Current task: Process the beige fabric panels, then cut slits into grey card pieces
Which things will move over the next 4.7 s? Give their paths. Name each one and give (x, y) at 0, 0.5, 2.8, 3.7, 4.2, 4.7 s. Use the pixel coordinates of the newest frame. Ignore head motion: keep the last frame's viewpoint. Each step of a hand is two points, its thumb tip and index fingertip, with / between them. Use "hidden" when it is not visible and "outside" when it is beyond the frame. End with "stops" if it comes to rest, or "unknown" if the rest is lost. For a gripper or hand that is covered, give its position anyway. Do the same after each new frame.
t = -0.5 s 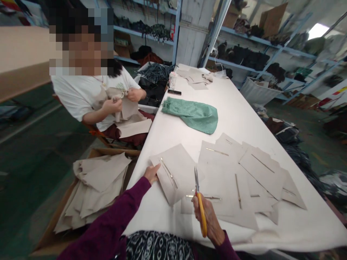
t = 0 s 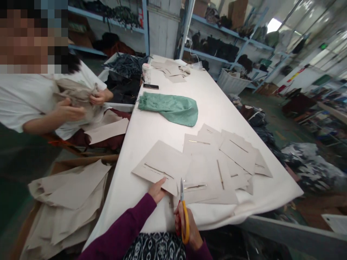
scissors with red and yellow handles: (183, 208) (179, 198) (175, 189) (186, 191) (183, 210) (191, 216)
left hand: (168, 178)/(168, 175) (173, 174)/(175, 171) unknown
right hand: (180, 203)/(175, 212) (177, 195)/(177, 194) (173, 189)/(175, 192) (182, 187)/(177, 197) (180, 208)/(178, 212) (188, 216)/(187, 218)

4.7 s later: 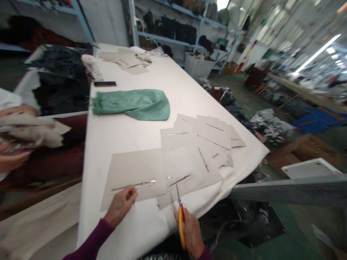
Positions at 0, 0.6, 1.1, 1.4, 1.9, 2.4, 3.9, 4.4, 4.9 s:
scissors with red and yellow handles: (181, 213) (169, 220) (166, 210) (163, 205) (162, 200) (190, 216) (191, 238) (191, 243) (190, 248)
beige panel with zipper slit: (134, 177) (131, 181) (125, 193) (125, 191) (125, 190) (115, 176) (113, 179) stops
beige panel with zipper slit: (178, 170) (178, 170) (178, 170) (178, 170) (178, 170) (178, 170) (178, 184) (183, 191) (182, 194)
left hand: (137, 199)/(134, 204) (144, 190)/(148, 183) (147, 195)/(149, 187) (147, 194)/(149, 186) (147, 194)/(149, 187) (138, 178)/(138, 173) (172, 194)/(167, 184) (174, 202)/(171, 192) (174, 206)/(171, 195)
right hand: (177, 216)/(178, 217) (164, 224)/(170, 221) (163, 215)/(172, 211) (159, 210)/(170, 205) (159, 203)/(165, 202) (186, 215)/(187, 223) (195, 237)/(183, 257) (193, 242)/outside (191, 244)/outside

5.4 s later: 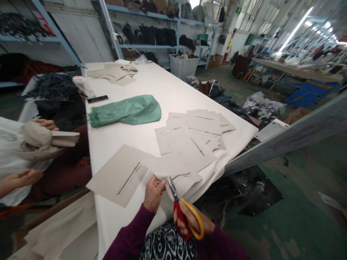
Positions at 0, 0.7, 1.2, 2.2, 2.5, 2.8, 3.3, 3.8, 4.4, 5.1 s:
scissors with red and yellow handles: (181, 207) (176, 207) (178, 208) (177, 208) (176, 208) (178, 209) (177, 209) (175, 209) (172, 203) (168, 206)
beige panel with zipper slit: (172, 170) (169, 171) (169, 170) (168, 171) (168, 172) (168, 172) (167, 171) (167, 174) (166, 174) (163, 171)
left hand: (167, 180)/(165, 175) (165, 179)/(162, 176) (164, 178)/(161, 175) (164, 179)/(162, 173) (165, 180)/(163, 175) (165, 180)/(163, 174) (164, 180)/(162, 175) (161, 182)/(160, 176) (160, 184)/(159, 179) (158, 182)/(157, 176)
right hand: (180, 201)/(175, 221) (181, 197)/(170, 222) (181, 200)/(170, 223) (184, 197)/(170, 225) (176, 205)/(169, 223) (185, 195)/(172, 225) (180, 198)/(175, 222) (176, 204)/(173, 223) (177, 192)/(170, 221) (177, 190)/(161, 224)

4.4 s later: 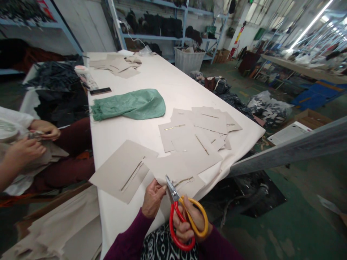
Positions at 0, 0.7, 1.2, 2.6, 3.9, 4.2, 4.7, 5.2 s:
scissors with red and yellow handles: (179, 206) (176, 208) (179, 207) (173, 212) (200, 202) (200, 192) (194, 191) (189, 172)
beige panel with zipper slit: (173, 174) (169, 171) (170, 173) (160, 176) (159, 175) (162, 175) (161, 179) (160, 177)
left hand: (167, 185)/(166, 178) (165, 182)/(163, 176) (165, 183)/(162, 176) (158, 184)/(156, 176) (153, 193)/(151, 188) (179, 188)/(178, 178) (181, 184)/(176, 175) (172, 188)/(173, 184)
right hand: (185, 194)/(178, 225) (185, 192)/(169, 228) (186, 192)/(180, 223) (180, 202)/(163, 230) (201, 194)/(194, 211) (199, 185)/(196, 200) (190, 190)/(195, 195) (190, 175)/(190, 173)

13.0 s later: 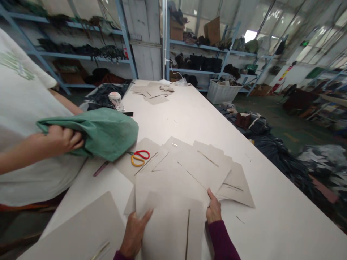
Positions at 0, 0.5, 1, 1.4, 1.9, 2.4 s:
beige panel with zipper slit: (170, 224) (165, 188) (155, 179) (158, 197) (155, 184) (155, 184)
left hand: (154, 208)/(153, 207) (150, 162)/(148, 168) (137, 169)/(139, 175) (121, 193)/(126, 192) (99, 173)/(102, 174) (101, 142)/(106, 140)
right hand: (208, 189)/(206, 192) (191, 173)/(190, 178) (156, 166)/(156, 159) (150, 173)/(150, 163) (145, 163)/(143, 155) (151, 154)/(146, 149)

